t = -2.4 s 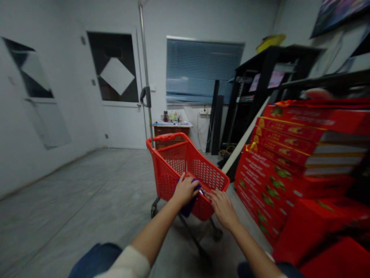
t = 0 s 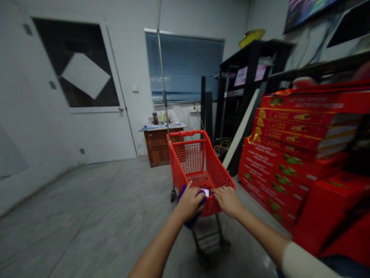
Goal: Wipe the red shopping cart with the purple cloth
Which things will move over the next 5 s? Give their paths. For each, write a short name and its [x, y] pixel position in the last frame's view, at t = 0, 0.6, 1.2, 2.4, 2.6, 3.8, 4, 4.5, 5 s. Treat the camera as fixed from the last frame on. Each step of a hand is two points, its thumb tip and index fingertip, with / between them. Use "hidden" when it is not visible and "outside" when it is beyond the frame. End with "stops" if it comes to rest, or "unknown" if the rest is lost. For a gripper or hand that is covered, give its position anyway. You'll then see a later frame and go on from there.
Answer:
red shopping cart: [197, 173] [194, 172] [192, 170] [189, 170] [190, 171] [199, 172] [201, 173] [206, 173] [209, 174]
purple cloth: [191, 207] [176, 203] [181, 203] [174, 206] [176, 206] [183, 211] [173, 208] stops
left hand: [200, 199]/[203, 195] [186, 190]/[187, 186] [190, 192]/[192, 188] [181, 189]/[181, 186] [184, 189]/[184, 186] [188, 193]/[188, 190] [183, 192]/[183, 189] stops
right hand: [215, 193]/[211, 191] [203, 191]/[202, 192] [201, 191]/[198, 191] [198, 186]/[197, 188] [197, 187]/[197, 188] [197, 187]/[195, 184] [198, 188]/[197, 185] [198, 183]/[196, 181] [196, 182]/[194, 182]

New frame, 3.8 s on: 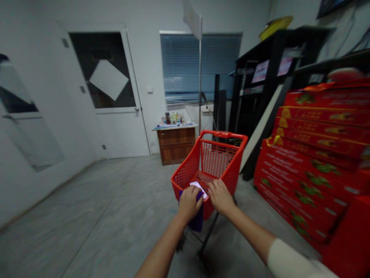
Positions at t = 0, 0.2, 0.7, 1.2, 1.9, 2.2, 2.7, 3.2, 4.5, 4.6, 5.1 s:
red shopping cart: [211, 174] [213, 174] [218, 175] [222, 176] [234, 179] [238, 181] [243, 184] [241, 184] [250, 193] stops
purple cloth: [194, 212] [184, 208] [184, 210] [186, 209] [204, 204] [192, 204] [202, 207] [201, 207] [244, 214] [244, 213] [253, 210]
left hand: [199, 194]/[199, 191] [193, 192]/[194, 190] [191, 192]/[192, 191] [193, 192]/[194, 190] [208, 184]/[204, 182] [198, 187]/[194, 183] [204, 188]/[203, 184] [209, 188]/[207, 184] [246, 190]/[240, 187] [247, 190]/[240, 187] [256, 187]/[249, 185]
right hand: [208, 188]/[207, 185] [209, 190]/[208, 187] [210, 185]/[208, 183] [208, 183]/[205, 183] [217, 183]/[214, 184] [227, 181]/[225, 183] [231, 185]/[228, 188] [251, 177]/[249, 178] [262, 186]/[258, 189] [265, 187]/[257, 187] [272, 184]/[267, 185]

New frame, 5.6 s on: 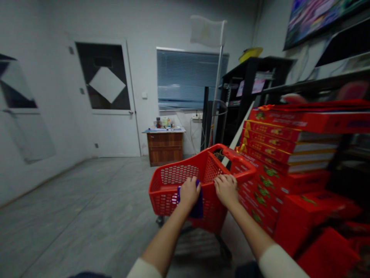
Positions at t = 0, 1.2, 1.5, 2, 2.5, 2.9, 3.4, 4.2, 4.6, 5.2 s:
red shopping cart: [201, 188] [201, 186] [200, 186] [199, 187] [198, 185] [199, 183] [198, 181] [190, 179] stops
purple cloth: [194, 202] [205, 197] [204, 198] [198, 196] [216, 195] [215, 194] [205, 191] [194, 190] [191, 189] [184, 190]
left hand: [199, 183]/[197, 182] [212, 179]/[208, 177] [212, 183]/[209, 181] [204, 179]/[202, 177] [225, 180]/[223, 176] [222, 177]/[220, 174] [208, 177]/[208, 173] [200, 192]/[203, 191] [197, 190]/[198, 185] [189, 187]/[188, 181]
right hand: [215, 181]/[213, 181] [228, 175]/[226, 173] [229, 177]/[226, 174] [229, 177]/[225, 172] [235, 177]/[229, 170] [235, 178]/[230, 169] [219, 177]/[216, 171] [221, 179]/[219, 176] [192, 179]/[194, 170] [194, 183]/[195, 174]

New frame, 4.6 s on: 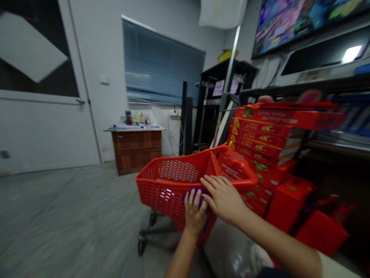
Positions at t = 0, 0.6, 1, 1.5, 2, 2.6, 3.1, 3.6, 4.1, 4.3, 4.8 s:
red shopping cart: [194, 192] [195, 193] [193, 196] [194, 196] [197, 195] [199, 195] [199, 195] [202, 198] stops
purple cloth: [197, 205] [187, 208] [185, 214] [170, 209] [168, 211] [175, 214] [169, 213] [156, 214] [162, 210] [169, 216] [170, 219]
left hand: [204, 204]/[206, 198] [192, 202]/[191, 195] [191, 208]/[192, 200] [171, 205]/[165, 198] [167, 206]/[163, 200] [173, 208]/[169, 200] [165, 206]/[159, 199] [151, 207]/[146, 203] [161, 207]/[156, 201] [165, 209]/[161, 203] [165, 213]/[159, 208]
right hand: [202, 194]/[201, 180] [205, 199]/[202, 185] [188, 198]/[187, 187] [190, 203]/[191, 190] [193, 206]/[194, 192] [185, 204]/[183, 191] [176, 209]/[176, 192] [180, 212]/[180, 195] stops

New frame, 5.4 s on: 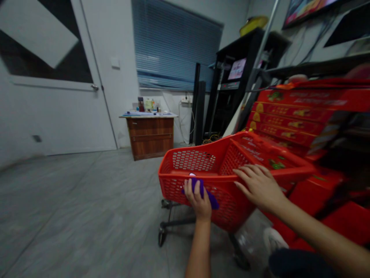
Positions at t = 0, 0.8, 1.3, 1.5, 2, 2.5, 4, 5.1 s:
red shopping cart: [227, 178] [219, 177] [217, 175] [216, 176] [210, 175] [210, 172] [219, 165] [259, 192]
purple cloth: [201, 192] [210, 191] [213, 193] [212, 191] [230, 190] [222, 188] [215, 182] [219, 206]
left hand: [202, 189]/[199, 182] [218, 190]/[221, 183] [224, 190]/[227, 184] [220, 189]/[225, 182] [236, 190]/[241, 183] [231, 190]/[231, 181] [211, 166]/[207, 157] [224, 179]/[222, 171]
right hand: [233, 182]/[229, 170] [227, 182]/[225, 171] [218, 178]/[217, 168] [233, 178]/[228, 166] [267, 166]/[261, 165] [248, 169]/[247, 166] [221, 173]/[226, 165] [296, 180]/[274, 169]

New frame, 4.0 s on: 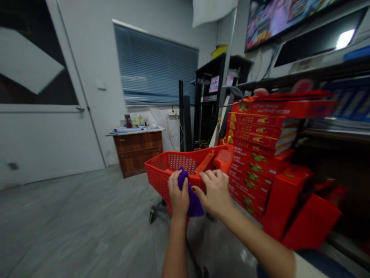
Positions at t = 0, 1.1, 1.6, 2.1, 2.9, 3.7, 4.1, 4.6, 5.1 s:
red shopping cart: [191, 178] [217, 198] [215, 197] [216, 196] [210, 194] [210, 192] [210, 191] [209, 189] [211, 193]
purple cloth: [190, 193] [191, 216] [207, 221] [211, 217] [204, 212] [220, 216] [233, 218] [212, 218] [196, 204]
left hand: [186, 179]/[182, 171] [195, 190]/[194, 183] [211, 190]/[208, 182] [219, 186]/[213, 183] [211, 183]/[207, 180] [223, 187]/[217, 180] [240, 195]/[231, 184] [220, 188]/[213, 182] [212, 176]/[202, 175]
right hand: [192, 185]/[198, 176] [245, 184]/[231, 176] [245, 180]/[227, 177] [244, 178]/[226, 171] [238, 177]/[222, 167] [236, 176]/[221, 167] [237, 176]/[221, 168] [223, 177]/[212, 167] [212, 172]/[205, 166]

